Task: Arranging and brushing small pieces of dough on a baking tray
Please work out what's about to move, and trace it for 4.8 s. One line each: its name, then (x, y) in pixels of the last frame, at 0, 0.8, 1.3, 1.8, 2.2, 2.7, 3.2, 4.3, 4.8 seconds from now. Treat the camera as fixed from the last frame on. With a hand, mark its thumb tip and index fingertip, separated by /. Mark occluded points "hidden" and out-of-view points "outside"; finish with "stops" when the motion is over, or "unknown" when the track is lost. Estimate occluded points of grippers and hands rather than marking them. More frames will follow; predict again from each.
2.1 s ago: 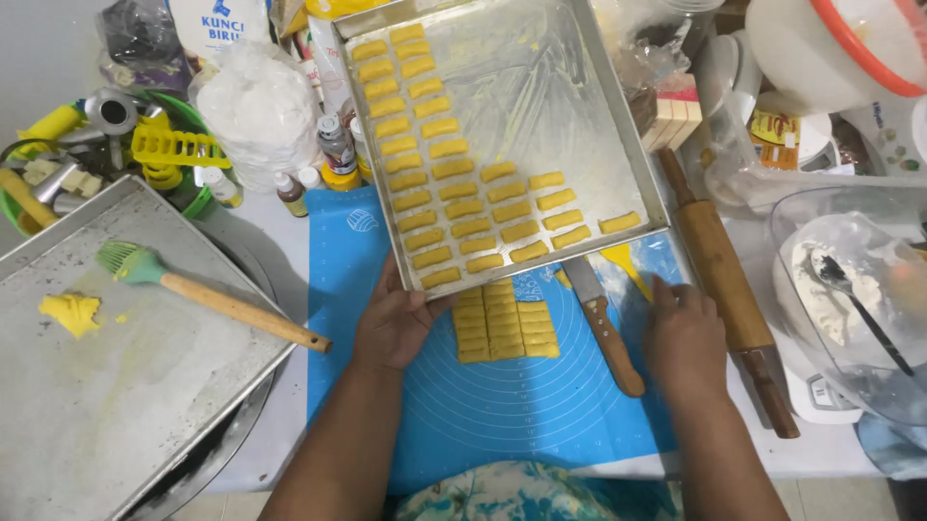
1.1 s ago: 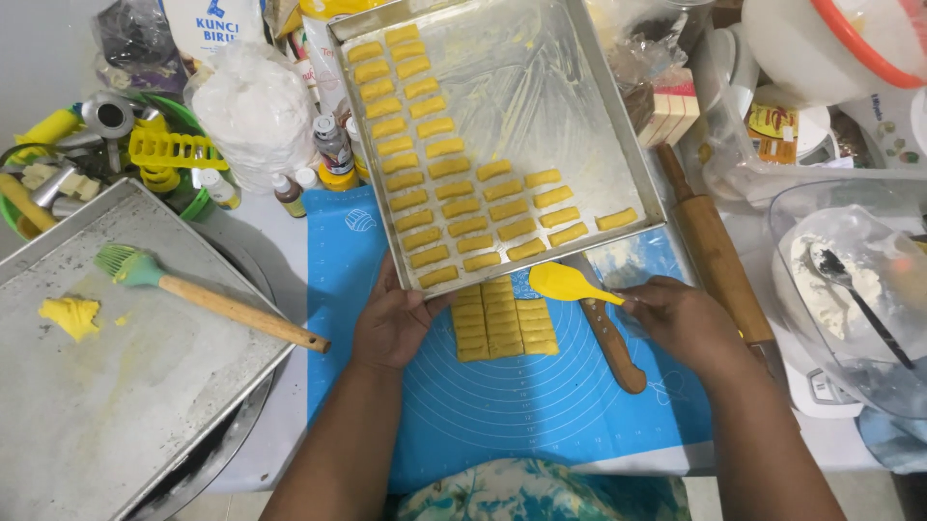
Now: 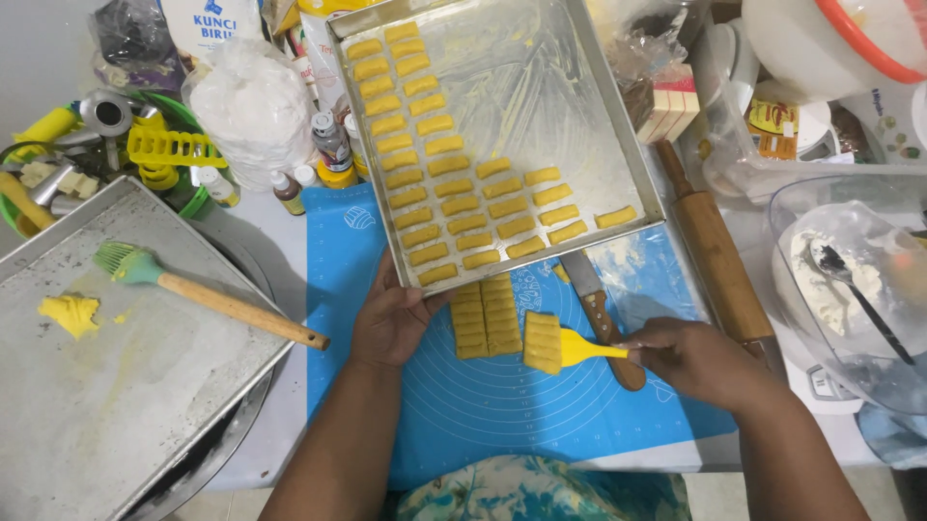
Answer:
yellow silicone spatula: (616, 352) (593, 369) (586, 375) (598, 390) stops
knife with wooden handle: (598, 314) (598, 314) (598, 314) (598, 314) (621, 308) (621, 297) stops
short slab of sliced yellow dough: (542, 343) (551, 296) (548, 309) (547, 331) stops
small yellow dough piece: hidden hidden (567, 292) (567, 292) (567, 292) (565, 291) (574, 313) hidden (570, 310)
right hand: (634, 356)/(618, 348) (606, 403)/(595, 352) (608, 421)/(593, 368) (634, 400)/(622, 370) (638, 351)/(649, 298) (559, 298)/(575, 293) (605, 332)/(601, 305) (566, 311)/(561, 294) (578, 314)/(574, 291)

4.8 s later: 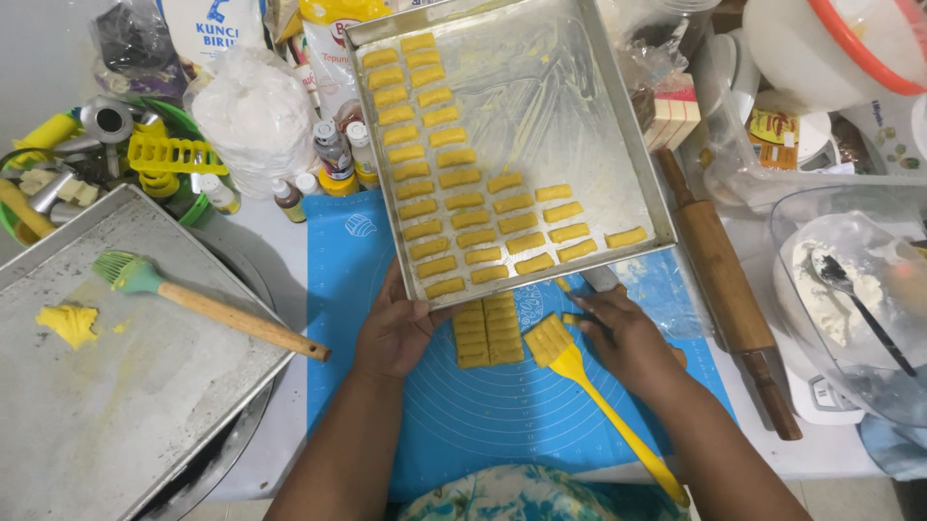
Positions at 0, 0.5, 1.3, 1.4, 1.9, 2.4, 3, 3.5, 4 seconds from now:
metal baking tray with rows of dough pieces: (507, 145) (507, 146) (509, 145) (509, 150) (523, 146) (537, 153) stops
small yellow dough piece: (571, 318) (575, 320) (607, 329) (612, 330) (638, 337) (541, 171) (530, 181) stops
left hand: (430, 305)/(421, 232) (431, 306)/(422, 232) (436, 314)/(425, 236) (434, 316)/(427, 240) (437, 315)/(440, 245) (448, 320)/(441, 238) stops
right hand: (579, 322)/(575, 299) (580, 328)/(571, 305) (568, 326)/(559, 309) (570, 319)/(563, 303) (647, 338)/(623, 313) (540, 175)/(534, 158) (548, 179)/(538, 172) (542, 191)/(529, 179) (547, 192)/(529, 182)

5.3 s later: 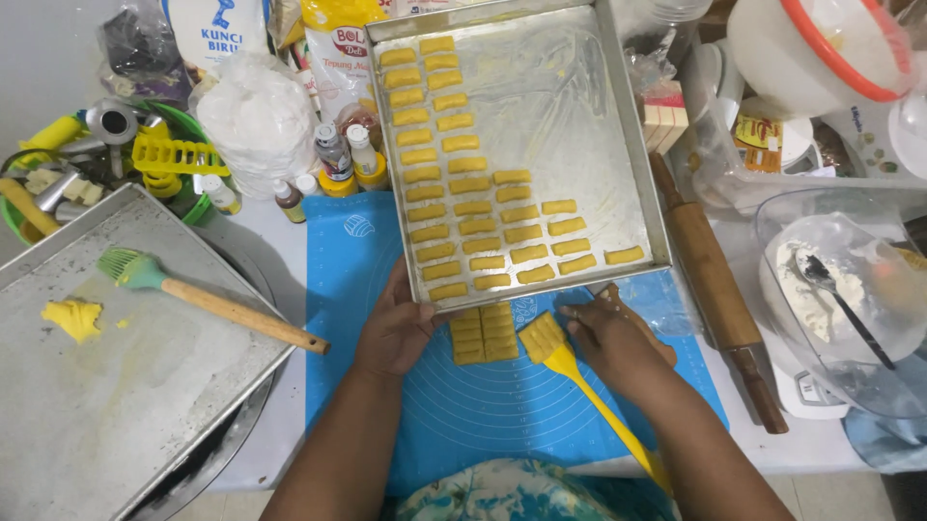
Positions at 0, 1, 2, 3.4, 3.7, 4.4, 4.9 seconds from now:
metal baking tray with rows of dough pieces: (516, 153) (522, 156) (519, 155) (517, 152) (510, 151) (495, 143) (490, 142)
left hand: (438, 313)/(429, 237) (440, 311)/(434, 236) (434, 311)/(436, 242) (437, 311)/(430, 235) (431, 311)/(425, 234) (423, 305)/(414, 230) (420, 305)/(411, 227)
right hand: (570, 320)/(562, 310) (534, 365)/(551, 317) (541, 355)/(531, 338) (571, 304)/(567, 298) (558, 276)/(557, 263) (549, 276)/(547, 263) (554, 268)/(550, 244)

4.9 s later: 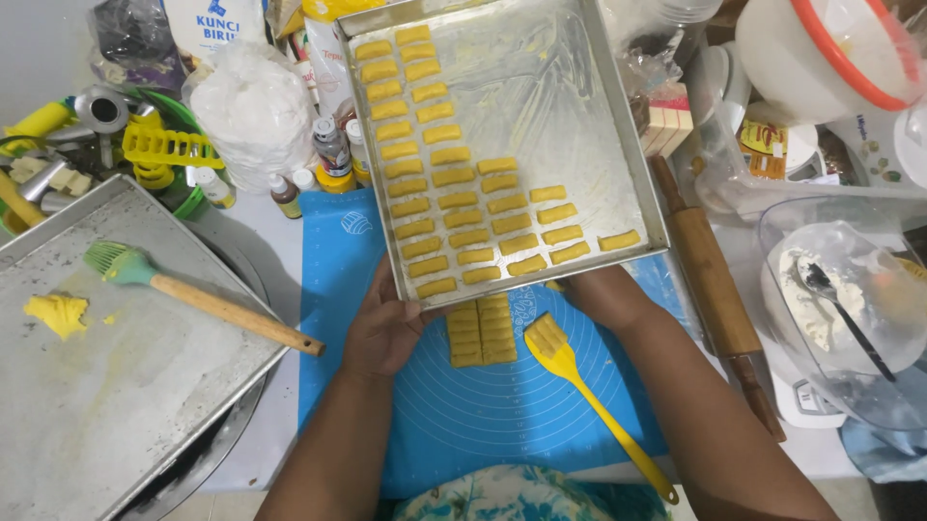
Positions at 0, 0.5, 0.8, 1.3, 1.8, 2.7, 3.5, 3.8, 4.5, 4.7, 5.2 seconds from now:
knife with wooden handle: hidden hidden (615, 287) (615, 302) (638, 373) (602, 308) (597, 307) (596, 308) (606, 305) (606, 304) (597, 293)
right hand: (560, 272)/(556, 247) (570, 264)/(565, 226) (602, 309)/(607, 280) (619, 317)/(610, 282) (656, 392)/(630, 365) (613, 344)/(598, 291) (607, 342)/(595, 293) (606, 343)/(595, 293) (623, 328)/(608, 280) (619, 329)/(606, 285) (606, 310)/(596, 282)

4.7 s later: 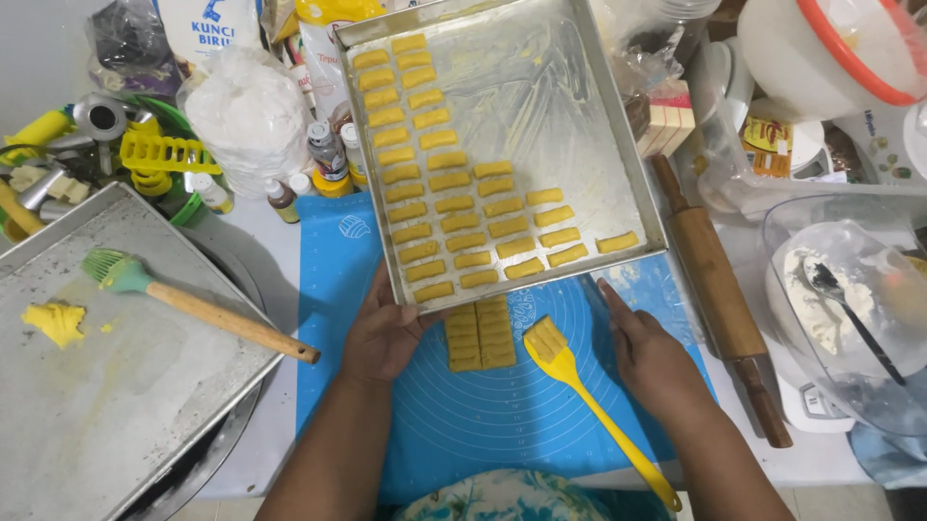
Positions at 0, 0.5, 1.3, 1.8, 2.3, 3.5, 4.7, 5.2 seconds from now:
yellow silicone spatula: (594, 405) (594, 405) (594, 405) (594, 405) (594, 405) (594, 405) (587, 402) (598, 372)
knife with wooden handle: (603, 304) (594, 293) hidden hidden hidden (613, 320) stops
short slab of sliced yellow dough: (545, 340) (545, 340) (545, 340) (545, 340) (545, 340) (545, 340) (545, 340) (558, 309)
small yellow dough piece: hidden hidden hidden hidden hidden (592, 234) (600, 217) (600, 217)
right hand: (616, 329)/(603, 285) (604, 310)/(593, 282) (572, 278)/(563, 258) (581, 309)/(579, 283) (573, 255)/(578, 223) (639, 261)/(586, 213) (587, 415)/(583, 368) (598, 387)/(593, 349)

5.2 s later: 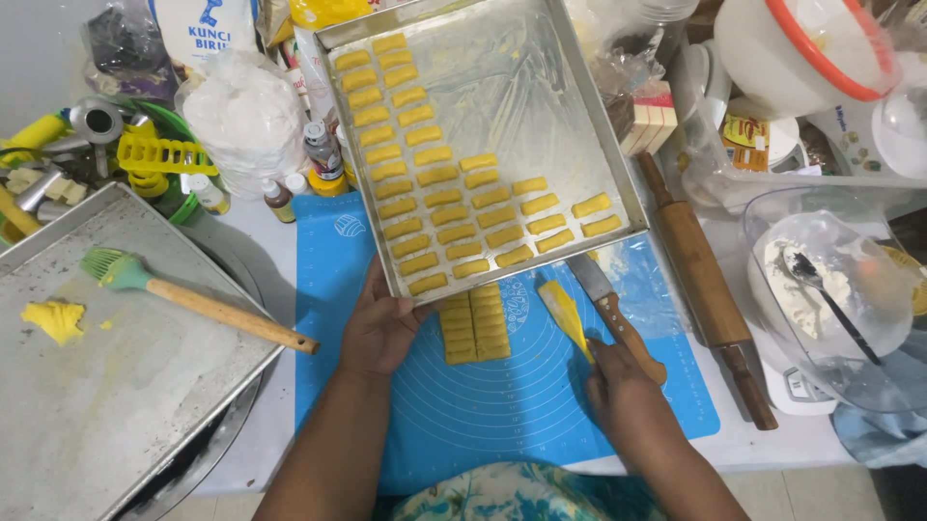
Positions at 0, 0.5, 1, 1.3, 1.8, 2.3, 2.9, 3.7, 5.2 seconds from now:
yellow silicone spatula: (592, 362) (583, 376) (606, 399) (575, 408) (571, 400) stops
knife with wooden handle: (608, 307) (608, 307) (608, 307) (608, 307) (608, 307) (608, 307) (608, 307) (637, 283) (635, 290)
short slab of sliced yellow dough: (552, 301) (535, 305) (535, 305) (535, 305) (527, 305) (540, 313) stops
right hand: (593, 375)/(587, 338) (579, 356)/(556, 340) (606, 414)/(585, 381) (570, 414)/(553, 400) (530, 308)/(517, 283) (525, 316)/(523, 299) (575, 305)/(560, 289) (639, 295)/(625, 262) (642, 304)/(617, 294)

